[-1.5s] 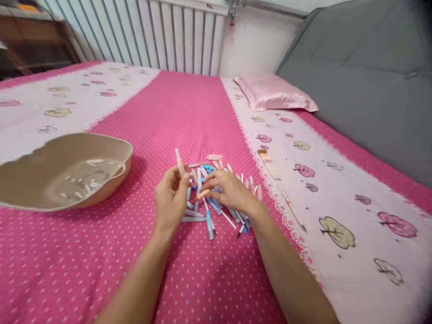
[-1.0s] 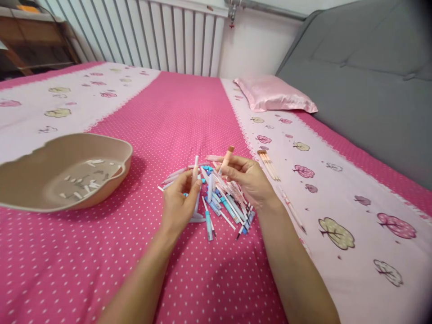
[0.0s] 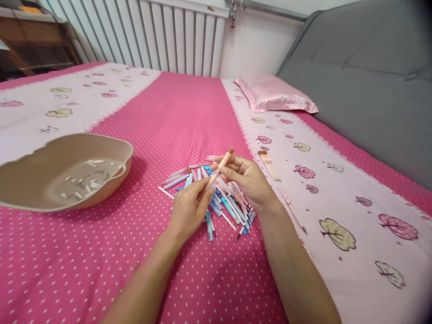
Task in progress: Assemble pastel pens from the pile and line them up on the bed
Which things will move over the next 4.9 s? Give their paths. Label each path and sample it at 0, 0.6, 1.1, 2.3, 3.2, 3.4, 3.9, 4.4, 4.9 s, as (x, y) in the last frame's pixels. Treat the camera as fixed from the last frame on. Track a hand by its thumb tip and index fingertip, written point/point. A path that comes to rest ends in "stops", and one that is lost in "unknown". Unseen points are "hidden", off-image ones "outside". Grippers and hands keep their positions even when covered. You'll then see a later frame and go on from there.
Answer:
left hand: (213, 189)/(215, 188) (215, 190)/(217, 191) (216, 191)/(218, 186) (217, 191)/(218, 195) (216, 190)/(217, 195) (215, 191)/(218, 194) (218, 192)/(219, 194) (221, 192)/(219, 186) (222, 191)/(227, 192)
right hand: (218, 167)/(213, 159) (215, 173)/(211, 163) (215, 175)/(216, 170) (216, 175)/(214, 158) (218, 177)/(211, 155) (216, 178)/(210, 162) (214, 179)/(212, 165) (214, 178)/(210, 162) (215, 178)/(209, 165)

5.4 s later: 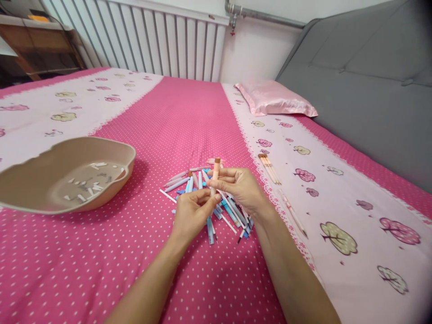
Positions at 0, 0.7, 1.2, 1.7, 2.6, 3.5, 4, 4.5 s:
peach pen barrel with brown topper: (216, 170) (202, 170) (201, 168) (198, 155) (217, 173) (218, 172) (199, 155) (195, 149)
pale pen front section with refill: (213, 191) (195, 177) (193, 178) (192, 172) (207, 184) (207, 185) (198, 177) (197, 173)
left hand: (224, 196)/(221, 203) (199, 179)/(199, 180) (196, 178)/(198, 183) (197, 175)/(200, 182) (213, 188)/(216, 188) (214, 189)/(216, 192) (206, 179)/(210, 176) (203, 176)/(204, 167)
right hand: (209, 184)/(207, 176) (215, 173)/(214, 162) (218, 171)/(217, 162) (207, 182)/(202, 167) (235, 157)/(236, 148) (227, 165)/(224, 155) (209, 181)/(212, 172) (192, 182)/(197, 182)

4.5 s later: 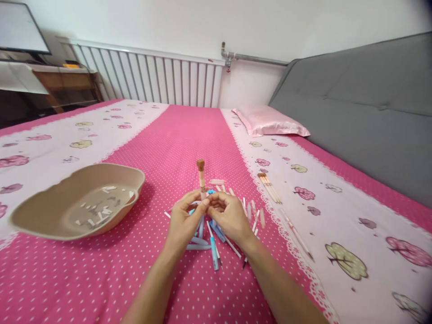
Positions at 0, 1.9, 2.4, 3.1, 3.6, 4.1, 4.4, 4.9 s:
peach pen barrel with brown topper: (202, 175) (270, 180) stops
pale pen front section with refill: (204, 196) (279, 194) (279, 194) (281, 194) (281, 194) hidden hidden hidden
left hand: (210, 200)/(210, 191) (201, 196)/(199, 194) (202, 197)/(199, 194) (202, 196)/(200, 192) (206, 253)/(202, 233) outside outside outside
right hand: (200, 206)/(204, 205) (283, 195)/(283, 195) (281, 194)/(282, 195) (290, 206)/(292, 201) outside/(364, 306) outside/(375, 321) outside/(377, 323) outside/(356, 297)

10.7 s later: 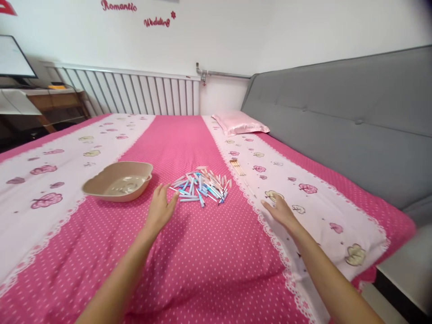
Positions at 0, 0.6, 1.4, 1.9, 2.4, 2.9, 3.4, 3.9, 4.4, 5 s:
translucent pink pen tip section: (229, 184) (229, 184) (230, 185) (230, 185) (228, 178) (208, 186) (194, 182) (193, 182) (199, 182) (203, 187)
white pen refill: hidden (213, 201) (213, 201) (213, 201) (213, 201) (213, 201) (212, 196) (211, 190) (218, 177) (217, 180)
left hand: (176, 192)/(170, 185) (191, 184)/(185, 179) (193, 190)/(190, 184) (191, 188)/(189, 183) (194, 182)/(192, 178) (207, 187)/(210, 182) (197, 180)/(196, 179) (197, 180)/(196, 180) (198, 182)/(197, 180) (204, 184)/(205, 183)

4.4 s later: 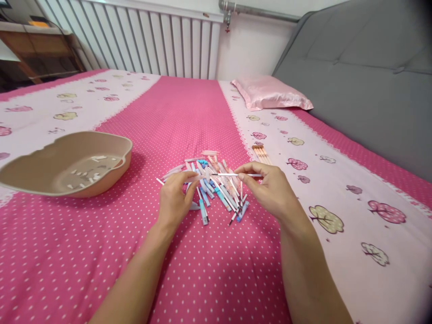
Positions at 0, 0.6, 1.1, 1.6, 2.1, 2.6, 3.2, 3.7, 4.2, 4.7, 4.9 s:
translucent pink pen tip section: (201, 176) (206, 184) (210, 189) (209, 192) (204, 184) (194, 181) (194, 180) (200, 183) (204, 186) stops
white pen refill: (233, 175) (230, 179) (233, 183) (223, 187) (217, 175) (203, 170) (203, 170) (209, 174) (217, 179) stops
translucent pink pen barrel: hidden hidden hidden hidden hidden (232, 176) (230, 172) (243, 162) (240, 163) (237, 165) (236, 166)
left hand: (198, 180)/(197, 176) (208, 186)/(209, 183) (212, 192)/(216, 187) (216, 193)/(217, 188) (209, 186)/(212, 180) (198, 181)/(200, 180) (198, 182)/(200, 181) (202, 185)/(204, 183) (207, 188)/(210, 185) stops
right hand: (240, 174)/(234, 174) (235, 178)/(227, 178) (237, 183)/(227, 179) (229, 193)/(212, 162) (237, 170)/(239, 148) (229, 188)/(231, 185) (228, 179)/(229, 174) (235, 165)/(243, 161) (231, 168)/(240, 162) (227, 171)/(234, 162) (226, 173)/(232, 164)

